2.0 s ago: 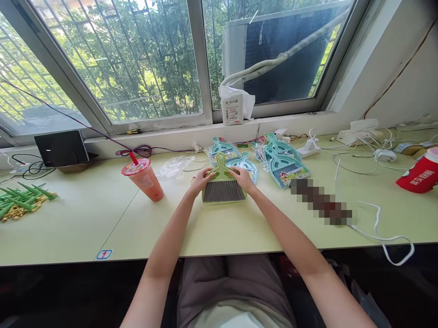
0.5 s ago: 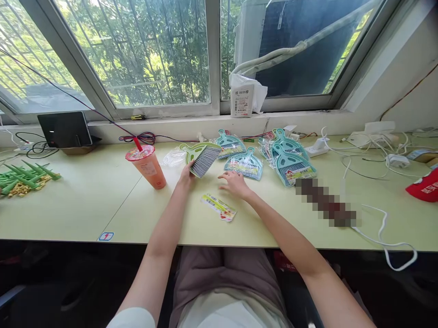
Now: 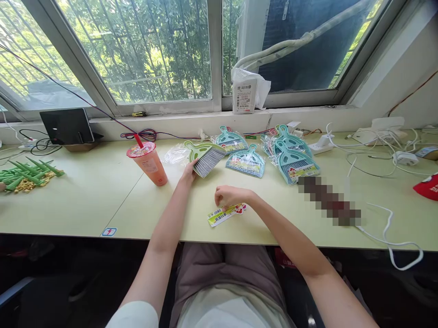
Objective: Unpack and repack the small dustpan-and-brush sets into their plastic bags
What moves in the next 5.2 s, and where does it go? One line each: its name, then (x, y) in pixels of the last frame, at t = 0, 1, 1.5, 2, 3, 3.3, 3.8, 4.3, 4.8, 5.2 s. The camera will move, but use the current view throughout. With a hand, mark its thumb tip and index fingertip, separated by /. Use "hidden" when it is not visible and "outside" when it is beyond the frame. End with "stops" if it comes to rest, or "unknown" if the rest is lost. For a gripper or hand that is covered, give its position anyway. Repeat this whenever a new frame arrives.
green dustpan and brush set: (205, 158) (223, 159) (224, 158) (224, 158) (223, 160) (224, 158) (225, 159) (224, 161) (223, 163) (221, 165)
yellow printed label card: (227, 214) (232, 165) (231, 166) (228, 163) (228, 166) (228, 165) (229, 165) (227, 167) (225, 169) (223, 169)
clear plastic bag: (177, 154) (177, 154) (177, 154) (177, 154) (177, 154) (177, 154) (177, 154) (177, 154) (194, 155) (198, 144)
left hand: (199, 158)/(199, 158) (220, 167)/(219, 161) (222, 171)/(220, 160) (220, 169)/(219, 160) (219, 168)/(218, 162) (219, 168)/(218, 161) (210, 159)/(213, 159) (187, 164)/(193, 167) (197, 164)/(198, 162) (193, 156)/(195, 150)
right hand: (225, 212)/(218, 206) (233, 164)/(238, 168) (234, 166)/(243, 159) (233, 166)/(235, 163) (232, 167)/(233, 165) (231, 166)/(231, 166) (232, 166)/(232, 166) (231, 166)/(232, 166) (229, 167)/(231, 167) (228, 168)/(231, 168)

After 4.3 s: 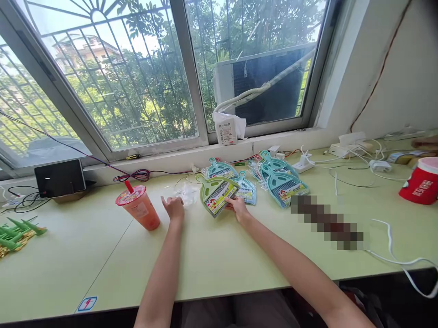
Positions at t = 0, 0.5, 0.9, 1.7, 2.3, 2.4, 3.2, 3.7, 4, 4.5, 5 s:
green dustpan and brush set: (216, 193) (216, 196) (214, 198) (219, 191) (216, 191) (216, 190) (220, 187) (219, 189) (222, 190) (222, 187) (220, 185)
clear plastic bag: (182, 191) (184, 194) (186, 185) (195, 177) (197, 177) (198, 178) (215, 186) (217, 190) (220, 189) (216, 190) (214, 190)
left hand: (181, 201)/(187, 203) (191, 200)/(192, 197) (186, 192)/(188, 186) (205, 194)/(197, 182) (198, 190)/(190, 182) (199, 190)/(189, 182) (220, 204)/(220, 195) (218, 201)/(218, 195) (222, 204)/(221, 197) (222, 201)/(221, 194) (218, 196)/(220, 193)
right hand: (224, 198)/(225, 197) (222, 199)/(224, 199) (222, 201)/(224, 200) (224, 196)/(226, 196) (223, 196)/(224, 196) (223, 196)/(225, 195) (227, 194)/(229, 193) (233, 189)/(231, 191) (236, 187)/(233, 192) (229, 193)/(232, 192) (229, 194)/(231, 192)

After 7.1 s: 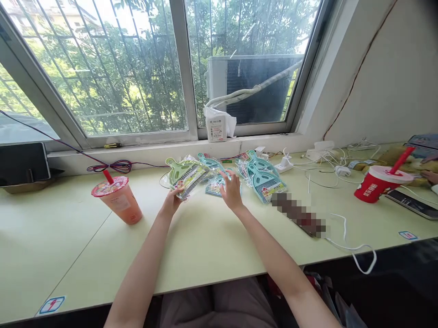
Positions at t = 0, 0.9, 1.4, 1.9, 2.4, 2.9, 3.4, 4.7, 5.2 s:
green dustpan and brush set: (187, 175) (207, 185) (210, 187) (210, 184) (208, 182) (207, 183) (199, 183) (163, 189) (168, 189)
yellow printed label card: (191, 180) (210, 190) (211, 193) (211, 190) (209, 189) (208, 191) (200, 190) (160, 195) (168, 193)
clear plastic bag: (188, 176) (207, 186) (210, 188) (210, 185) (208, 183) (207, 184) (199, 184) (163, 189) (168, 189)
teal dustpan: (218, 185) (218, 185) (218, 185) (218, 185) (218, 185) (218, 185) (218, 185) (220, 189) (197, 194)
teal hand brush: (218, 184) (218, 184) (218, 184) (218, 184) (218, 184) (218, 184) (218, 184) (220, 187) (197, 192)
yellow printed label card: (215, 190) (215, 190) (215, 190) (215, 190) (215, 190) (215, 190) (215, 190) (220, 194) (208, 196)
clear plastic bag: (218, 186) (218, 186) (218, 186) (218, 186) (218, 186) (218, 186) (218, 186) (221, 190) (203, 192)
left hand: (185, 189)/(184, 183) (203, 199)/(205, 195) (199, 189)/(202, 187) (200, 190)/(185, 183) (194, 191)/(195, 191) (197, 188)/(192, 189) (188, 188)/(184, 189) (180, 186)/(179, 178) (199, 190)/(197, 189)
right hand: (223, 184)/(219, 173) (227, 180)/(227, 181) (226, 183)/(226, 177) (227, 186)/(231, 177) (215, 191)/(220, 183) (217, 187)/(217, 182) unknown

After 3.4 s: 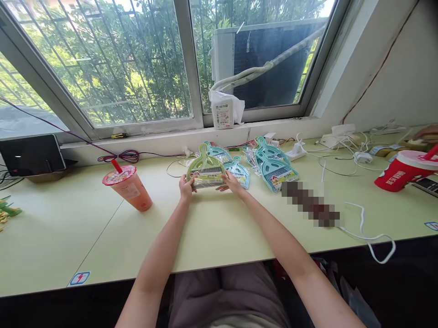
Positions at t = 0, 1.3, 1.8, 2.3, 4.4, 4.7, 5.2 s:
green dustpan and brush set: (206, 171) (170, 178) (175, 177) stops
yellow printed label card: (207, 179) (168, 184) (176, 180) stops
clear plastic bag: (206, 172) (170, 178) (175, 177) stops
teal dustpan: (237, 173) (228, 177) (213, 176) (210, 173) (229, 165) (225, 165) (209, 173)
teal hand brush: (237, 172) (228, 175) (213, 174) (210, 172) (229, 164) (226, 165) (209, 172)
yellow printed label card: (239, 179) (227, 183) (215, 184) (215, 180) (234, 172) (231, 173) (219, 181)
clear plastic bag: (238, 174) (228, 178) (214, 178) (212, 175) hidden (161, 175) (161, 175)
left hand: (194, 176)/(190, 177) (187, 175)/(185, 167) (205, 178)/(204, 178) (205, 179)/(203, 178) unknown

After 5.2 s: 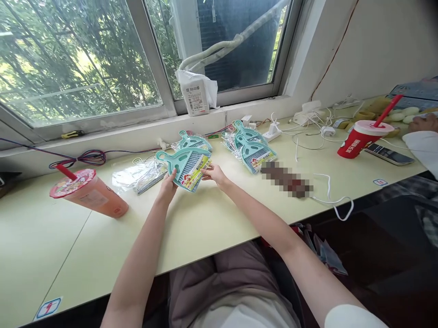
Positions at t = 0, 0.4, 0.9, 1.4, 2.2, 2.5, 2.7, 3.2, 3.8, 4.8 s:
teal dustpan: (185, 166) (171, 166) (179, 165) (195, 164) (196, 176) (193, 177) (191, 179) (173, 169) (182, 189) (195, 187)
teal hand brush: (185, 165) (172, 165) (180, 165) (197, 163) (194, 175) (192, 177) (190, 179) (195, 187) (209, 186) (195, 182)
yellow printed label card: (196, 173) (216, 176) hidden hidden (222, 177) stops
left hand: (175, 167)/(179, 165) (155, 167)/(156, 163) (168, 168)/(167, 161) (197, 177)/(190, 164) (184, 168)/(187, 164) (181, 171)/(185, 166) (180, 172)/(184, 165) (159, 168)/(161, 163) (169, 178)/(171, 180) (182, 173)/(183, 177)
right hand: (199, 169)/(202, 166) (221, 163)/(215, 161) (202, 168)/(203, 169) (196, 170)/(196, 166) (194, 167)/(196, 168) (194, 170)/(194, 169) (193, 170)/(193, 170) (188, 175)/(185, 175) (206, 173)/(208, 177) (202, 169)/(203, 171)

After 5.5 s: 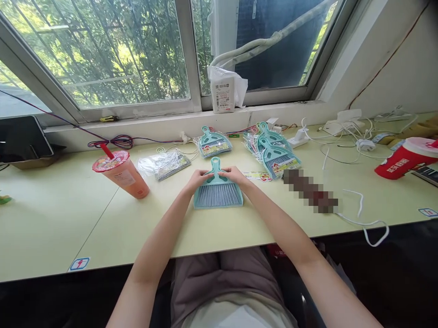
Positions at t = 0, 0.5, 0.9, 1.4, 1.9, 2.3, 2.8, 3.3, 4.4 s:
teal dustpan: (218, 190) (220, 184) (202, 165) (206, 165) (209, 165) (207, 165) (212, 167) (213, 165) (213, 162)
teal hand brush: (217, 185) (221, 180) (202, 164) (206, 164) (209, 164) (207, 165) (212, 166) (213, 164) (212, 161)
yellow printed label card: (259, 176) (259, 176) (245, 178) (220, 176) (217, 168) stops
left hand: (216, 174)/(215, 177) (214, 176)/(214, 175) (196, 166)/(192, 161) (201, 166)/(196, 161) (206, 168)/(200, 163) (204, 172)/(200, 164) (207, 168)/(204, 164) (210, 173)/(202, 164) (212, 174)/(203, 163)

